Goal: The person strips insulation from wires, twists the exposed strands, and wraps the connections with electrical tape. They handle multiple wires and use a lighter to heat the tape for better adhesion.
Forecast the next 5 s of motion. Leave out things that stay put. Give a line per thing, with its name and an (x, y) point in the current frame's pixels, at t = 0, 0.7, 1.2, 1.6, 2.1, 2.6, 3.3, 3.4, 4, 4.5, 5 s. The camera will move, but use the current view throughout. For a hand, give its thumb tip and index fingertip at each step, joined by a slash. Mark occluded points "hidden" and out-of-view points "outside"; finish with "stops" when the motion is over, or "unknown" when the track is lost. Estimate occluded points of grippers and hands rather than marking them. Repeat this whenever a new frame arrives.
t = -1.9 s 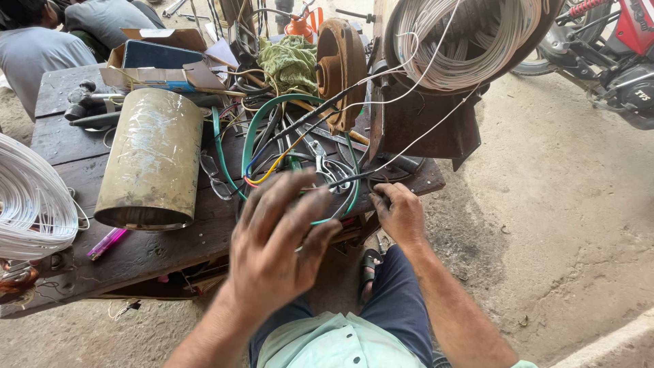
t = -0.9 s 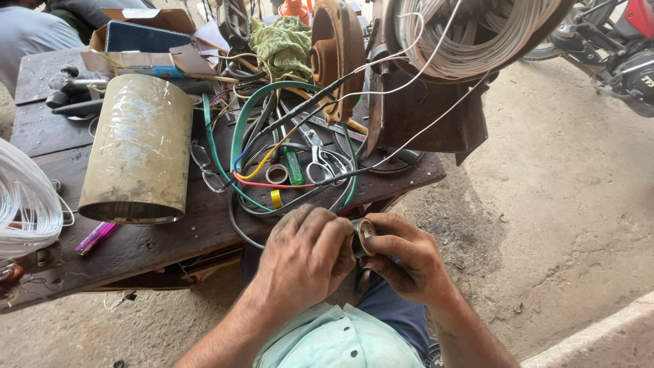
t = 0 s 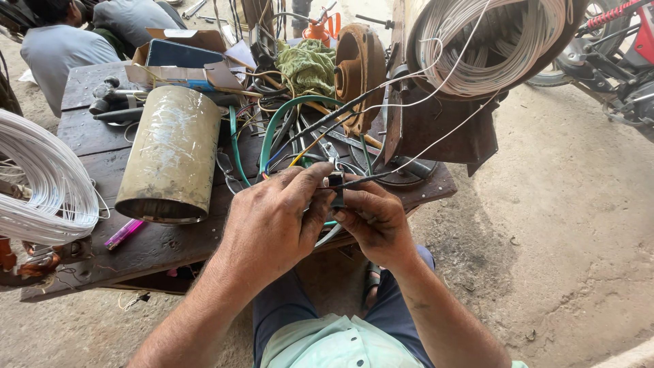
black electrical tape roll: (336, 190) (342, 223) (333, 172) (334, 193) (342, 211) (361, 227) (345, 207) (350, 215) (356, 225) (344, 196) (356, 211)
red and white spliced wire: (345, 184) (346, 197) (342, 189) (347, 202) (347, 199) (348, 203) (343, 194) (346, 199) (356, 200) (354, 203) (352, 195)
left hand: (327, 197)/(326, 166) (312, 213)/(332, 188) (321, 204)/(310, 204) (328, 216)/(316, 211) (330, 208)/(328, 199) (327, 222)/(338, 195) (333, 204)/(318, 204) (332, 211)/(326, 204) (331, 213)/(332, 196) (328, 224)/(334, 204) (338, 208)/(337, 193)
right hand: (336, 214)/(331, 196) (350, 253)/(344, 232) (331, 188)/(363, 177) (336, 177)/(326, 171) (348, 209)/(340, 188) (372, 209)/(355, 212) (345, 198)/(324, 181) (350, 205)/(331, 187) (357, 211)/(346, 200) (354, 211)/(349, 193) (358, 201)/(344, 185)

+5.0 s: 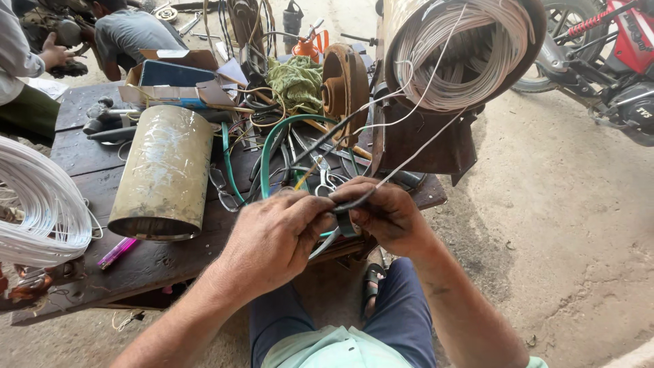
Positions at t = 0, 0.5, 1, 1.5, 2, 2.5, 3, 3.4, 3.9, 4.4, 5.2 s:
black electrical tape roll: (347, 223) (357, 236) (354, 230) (338, 197) (346, 211) (353, 225) (363, 216) (356, 193) (368, 205) (376, 219) (361, 189)
red and white spliced wire: (342, 208) (349, 211) (345, 206) (349, 193) (353, 205) (355, 206) (354, 201) (361, 200) (361, 196) (368, 199) (355, 192)
left hand: (329, 220)/(328, 206) (333, 223)/(329, 206) (312, 230)/(327, 203) (307, 227)/(319, 202) (334, 225)/(327, 214) (344, 211)/(333, 210) (327, 222)/(339, 194) (343, 228)/(346, 204) (357, 212)/(341, 214) (357, 209)/(349, 198) (330, 216)/(341, 186)
right hand: (349, 213)/(335, 198) (357, 217)/(342, 209) (376, 228)/(349, 214) (349, 230)/(357, 230) (333, 179)/(324, 173) (361, 217)/(348, 198) (383, 204)/(357, 211) (363, 208)/(364, 204) (384, 187)/(354, 182) (381, 212)/(362, 197) (393, 217)/(367, 203)

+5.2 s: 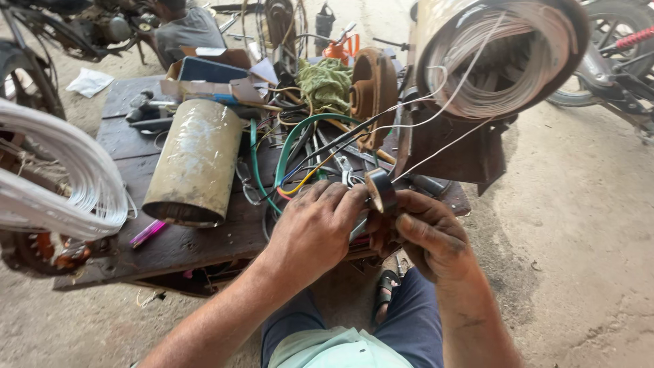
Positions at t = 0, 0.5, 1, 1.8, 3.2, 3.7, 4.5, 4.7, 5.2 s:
black electrical tape roll: (381, 192) (386, 203) (390, 214) (386, 189) (410, 219) (393, 168) (412, 222) (421, 215) (417, 217)
red and white spliced wire: (375, 194) (386, 204) (390, 200) (384, 194) (389, 197) (394, 197) (392, 192) (394, 202) (404, 212)
left hand: (348, 216)/(361, 187) (377, 219)/(366, 212) (382, 208)/(378, 208) (360, 224)/(369, 197) (363, 211)/(382, 183) (380, 220)/(382, 199) (371, 212)/(382, 182) (377, 220)/(389, 185) (394, 226)/(392, 215)
right hand: (412, 222)/(387, 207) (383, 176)/(368, 170) (396, 211)/(383, 192) (397, 206)/(388, 191) (423, 207)/(401, 198) (408, 182)/(410, 161) (422, 211)/(402, 196) (432, 193)/(410, 196) (403, 179)/(402, 161)

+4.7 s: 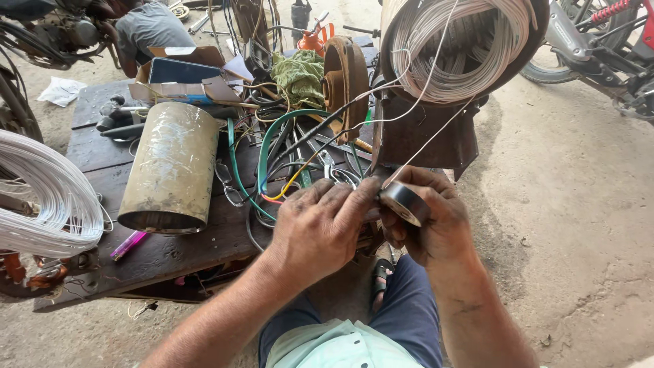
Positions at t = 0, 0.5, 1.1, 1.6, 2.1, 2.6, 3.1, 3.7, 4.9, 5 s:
black electrical tape roll: (405, 203) (401, 206) (396, 208) (374, 174) (388, 195) (400, 206) (374, 177) (376, 165) (397, 220) (395, 224)
red and white spliced wire: (376, 193) (386, 203) (377, 186) (382, 195) (373, 186) (374, 183) (378, 195) (370, 189) (361, 204) (361, 205)
left hand: (360, 213)/(369, 176) (377, 217)/(374, 207) (355, 203)/(364, 181) (367, 210)/(367, 185) (369, 198)/(365, 192) (353, 196)/(366, 168) (365, 212)/(366, 186) (357, 203)/(357, 183) (386, 220)/(393, 199) (391, 224)/(393, 206)
right hand: (414, 181)/(393, 185) (383, 169)/(381, 151) (396, 195)/(384, 186) (400, 188)/(386, 163) (411, 182)/(399, 171) (406, 186)/(390, 179) (397, 186)/(388, 179) (388, 188)/(380, 164) (397, 192)/(388, 184) (397, 191)/(387, 183)

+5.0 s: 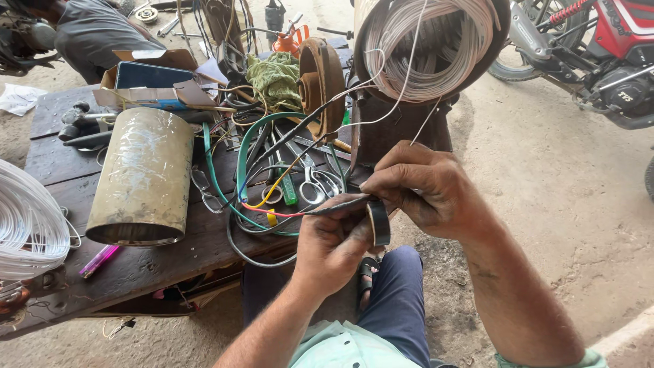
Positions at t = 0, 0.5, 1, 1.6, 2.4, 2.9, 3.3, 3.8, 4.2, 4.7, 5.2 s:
black electrical tape roll: (377, 223) (362, 173) (352, 202) (368, 226) (342, 190) (370, 226) (373, 207) (345, 190) (352, 219) (354, 225) (332, 192)
red and white spliced wire: (343, 205) (337, 202) (337, 206) (341, 212) (337, 206) (339, 215) (337, 209) (340, 215) (337, 215) (331, 217) (324, 222)
left hand: (373, 222)/(375, 205) (359, 210)/(348, 199) (346, 209)/(361, 184) (359, 219)/(373, 215) (329, 200)/(317, 191) (360, 224)/(364, 205) (361, 204)/(372, 224) (358, 218)/(349, 212) (345, 227)/(354, 194) (346, 222)/(364, 231) (341, 224)/(325, 215)
right hand: (378, 190)/(367, 183) (372, 190)/(370, 176) (376, 194)/(366, 185) (382, 203)/(372, 189) (363, 190)/(364, 181) (369, 200)/(362, 189) (374, 201)/(371, 183) (357, 191)/(378, 193) (365, 206)/(357, 189) (369, 213)/(361, 195) (336, 204)/(362, 203)

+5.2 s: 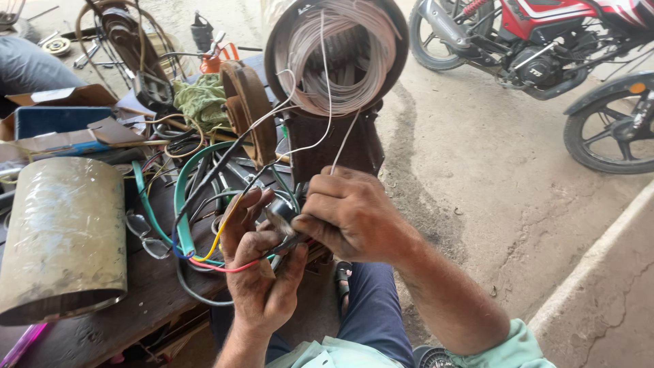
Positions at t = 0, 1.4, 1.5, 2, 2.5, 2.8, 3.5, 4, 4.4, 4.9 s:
black electrical tape roll: (282, 217) (304, 218) (292, 210) (310, 247) (328, 267) (318, 235) (304, 230) (327, 267) (319, 240) (315, 202)
red and white spliced wire: (281, 248) (286, 230) (289, 237) (293, 241) (300, 251) (299, 237) (302, 238) (306, 249) (306, 234) (308, 242)
left hand: (297, 249)/(279, 243) (286, 234)/(285, 231) (289, 238)/(287, 233) (303, 245)/(305, 216) (322, 264)/(325, 247) (310, 239)/(318, 239) (302, 237)/(291, 215) (323, 256)/(331, 255) (308, 237)/(325, 233) (307, 264)/(309, 211)
right hand: (290, 227)/(317, 220) (310, 230)/(312, 210) (304, 226)/(317, 212) (317, 241)/(304, 223) (322, 242)/(312, 227) (318, 241)/(318, 217) (311, 245)/(314, 217) (321, 246)/(315, 226) (316, 241)/(314, 218) (310, 226)/(323, 223)

